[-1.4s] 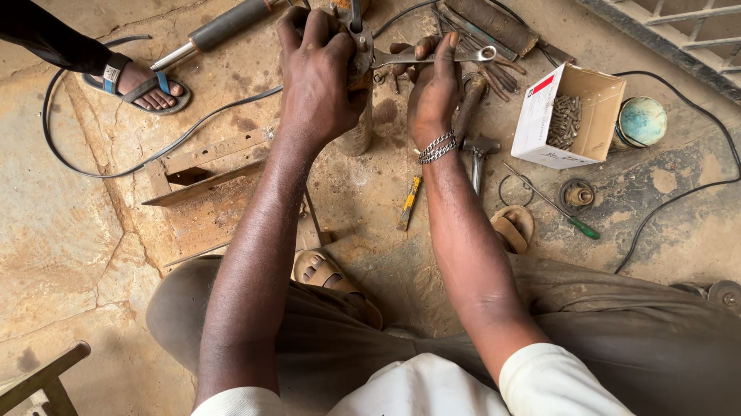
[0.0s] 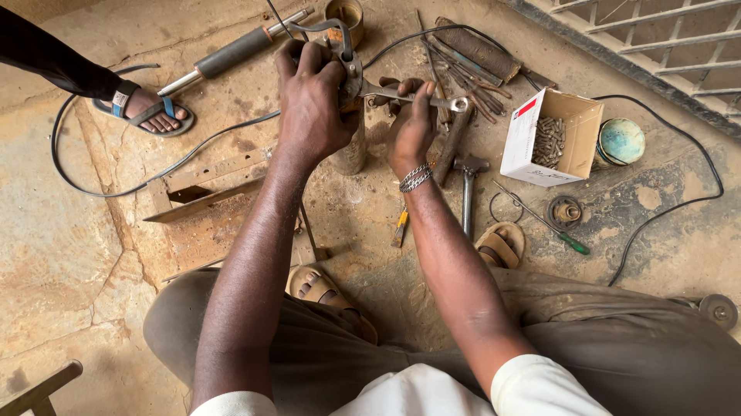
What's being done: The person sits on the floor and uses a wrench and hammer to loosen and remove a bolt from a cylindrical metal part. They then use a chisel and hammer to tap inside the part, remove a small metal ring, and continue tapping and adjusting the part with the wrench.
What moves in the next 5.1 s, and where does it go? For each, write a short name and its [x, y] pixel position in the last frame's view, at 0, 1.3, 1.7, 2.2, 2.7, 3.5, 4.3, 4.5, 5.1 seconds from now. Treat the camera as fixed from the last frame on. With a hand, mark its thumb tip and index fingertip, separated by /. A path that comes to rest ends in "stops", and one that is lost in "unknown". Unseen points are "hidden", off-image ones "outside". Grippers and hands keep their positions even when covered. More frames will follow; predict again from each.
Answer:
silver combination wrench: [415, 98] [416, 106] [410, 106] [404, 107] [419, 102] [380, 128] [405, 102] [380, 94] [373, 72]
rusty cylindrical metal pump housing: [346, 116] [346, 119] [345, 119] [334, 112] [340, 114] [331, 127] [325, 142] [333, 125] [329, 124]
left hand: [346, 105]/[342, 74] [346, 104]/[342, 80] [347, 99]/[344, 78] [364, 101]/[310, 30] [357, 104]/[320, 50] [351, 70]/[309, 52] [338, 74]/[311, 81] [341, 68]/[319, 74] [344, 69]/[318, 68]
right hand: [437, 78]/[403, 83] [434, 88]/[409, 85] [426, 81]/[413, 68] [466, 96]/[443, 133] [490, 110]/[458, 140] [442, 132]/[414, 157] [389, 97]/[403, 82] [368, 85]/[384, 74] [390, 77]/[404, 71]

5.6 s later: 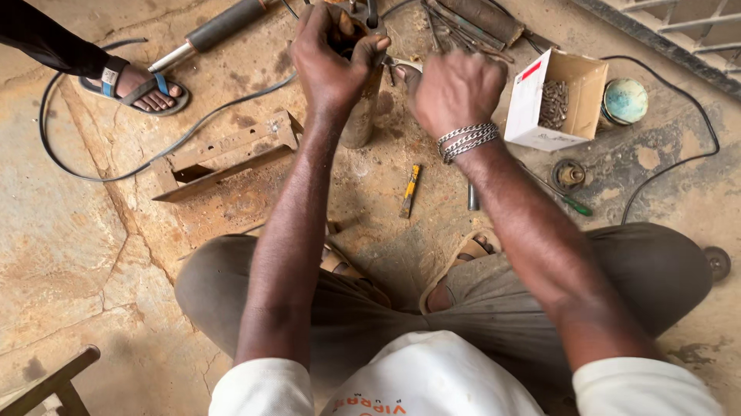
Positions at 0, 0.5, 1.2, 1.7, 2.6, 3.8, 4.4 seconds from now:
silver combination wrench: [411, 66] [422, 57] [409, 32] [412, 37] [418, 56] [433, 101] [429, 63]
rusty cylindrical metal pump housing: [357, 90] [370, 91] [356, 72] [353, 77] [358, 99] [390, 74] [392, 88]
left hand: [378, 37]/[349, 25] [389, 40]/[351, 10] [386, 35]/[335, 0] [402, 45]/[344, 4] [387, 48]/[367, 42] [393, 54]/outside [422, 57]/[380, 8]
right hand: [426, 71]/[444, 81] [418, 62]/[445, 59] [442, 21]/[452, 20] [427, 39]/[443, 20] [439, 65]/[446, 50] [433, 109]/[441, 94] [438, 75]/[444, 58]

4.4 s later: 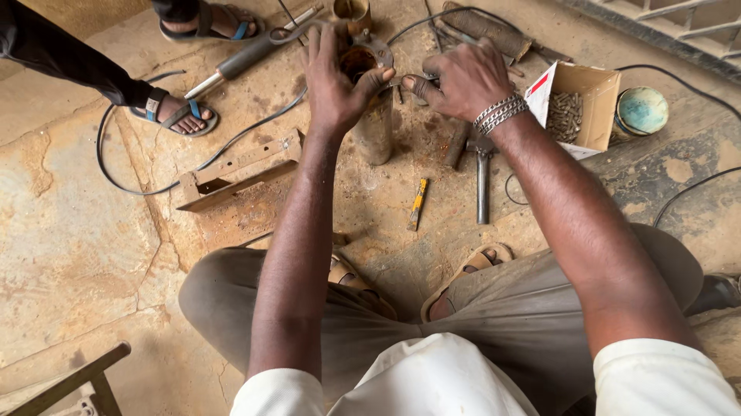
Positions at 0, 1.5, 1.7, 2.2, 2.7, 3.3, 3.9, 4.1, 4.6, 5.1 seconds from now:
silver combination wrench: [415, 80] [418, 103] [421, 89] [424, 69] [451, 46] [431, 59] [434, 50] [416, 51] [416, 58] hidden
left hand: [396, 75]/[353, 33] [392, 83]/[346, 40] [390, 73]/[340, 42] [391, 60]/[339, 38] [380, 42]/[352, 41] [392, 56]/[361, 49] [393, 65]/[360, 54] [396, 71]/[360, 63] [387, 71]/[346, 41] [380, 74]/[342, 50]
right hand: [423, 91]/[431, 75] [441, 122]/[455, 106] [440, 95]/[445, 89] [454, 90]/[449, 83] [447, 74]/[472, 73] [424, 76]/[462, 63] [416, 69]/[437, 50] [411, 64]/[451, 45] [453, 54]/[445, 50] [443, 101]/[449, 90]

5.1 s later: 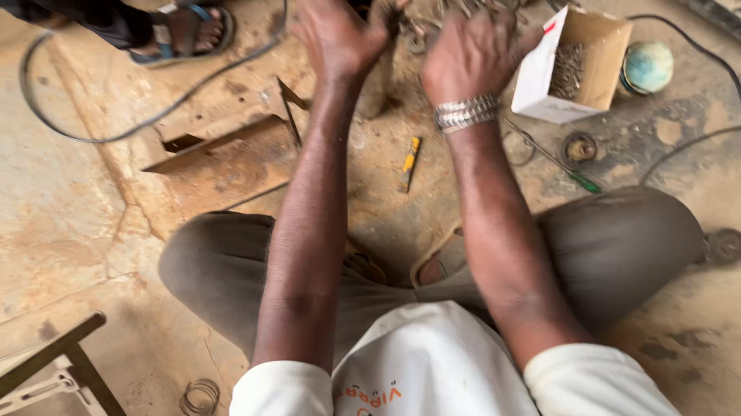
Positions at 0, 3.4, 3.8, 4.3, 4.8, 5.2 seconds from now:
silver combination wrench: hidden [416, 22] [493, 60] [490, 63] [441, 38] [433, 13]
rusty cylindrical metal pump housing: [374, 60] [384, 71] [398, 41] [403, 50] [395, 50] [395, 53]
left hand: [380, 6]/outside [398, 12]/outside outside [376, 33]/outside [403, 7]/outside [414, 25]/outside
right hand: [452, 44]/[459, 30] [417, 33]/[447, 30] [500, 70]/[507, 58] [516, 80]/[510, 60] [451, 44]/[443, 27] outside/[447, 5]

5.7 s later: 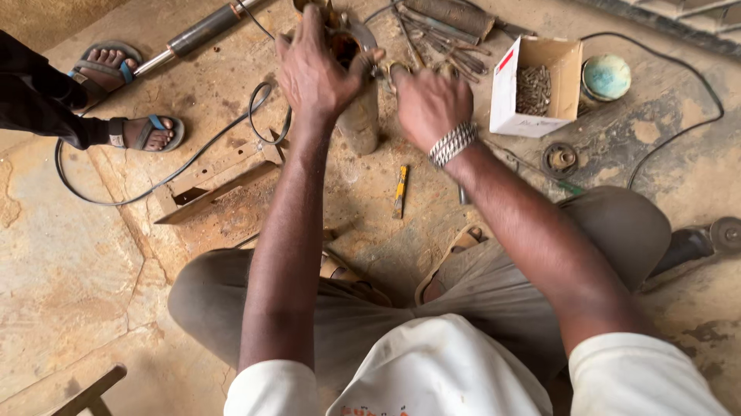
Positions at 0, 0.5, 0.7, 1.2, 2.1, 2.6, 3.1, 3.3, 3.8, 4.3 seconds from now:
silver combination wrench: [394, 79] [397, 70] [397, 64] [407, 69] [401, 47] [407, 56] [405, 66] [405, 59] [409, 57] [411, 68]
right hand: [414, 96]/[407, 83] [424, 70]/[405, 66] [421, 49]/[404, 52] [441, 83]/[440, 65] [420, 41]/[430, 33] [441, 58]/[449, 60] [437, 79]/[443, 63] [429, 58]/[432, 52] [449, 66]/[428, 47] [418, 78]/[443, 65]

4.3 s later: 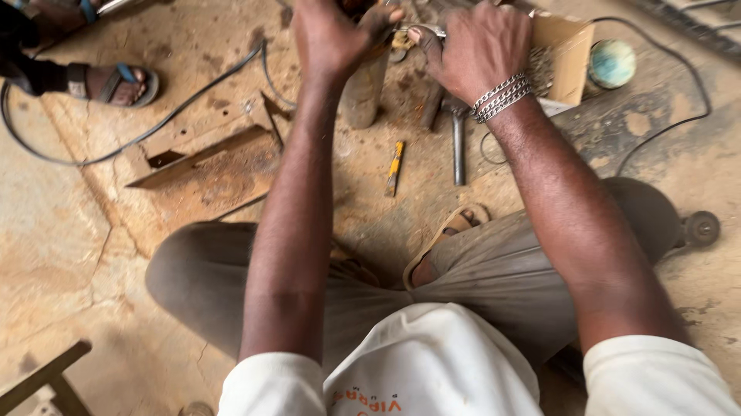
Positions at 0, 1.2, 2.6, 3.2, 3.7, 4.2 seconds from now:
silver combination wrench: [426, 29] [433, 9] [421, 24] [422, 17] [415, 34] [423, 3]
rusty cylindrical metal pump housing: [365, 72] [368, 70] [395, 38] [377, 39] [369, 52] [375, 49]
left hand: [395, 10]/outside [397, 11]/outside [413, 12]/outside stops
right hand: [433, 40]/[459, 29] [428, 37]/[451, 24] [414, 33]/[430, 28] [428, 19]/[449, 10] [436, 63]/[442, 28] [424, 5]/[438, 5]

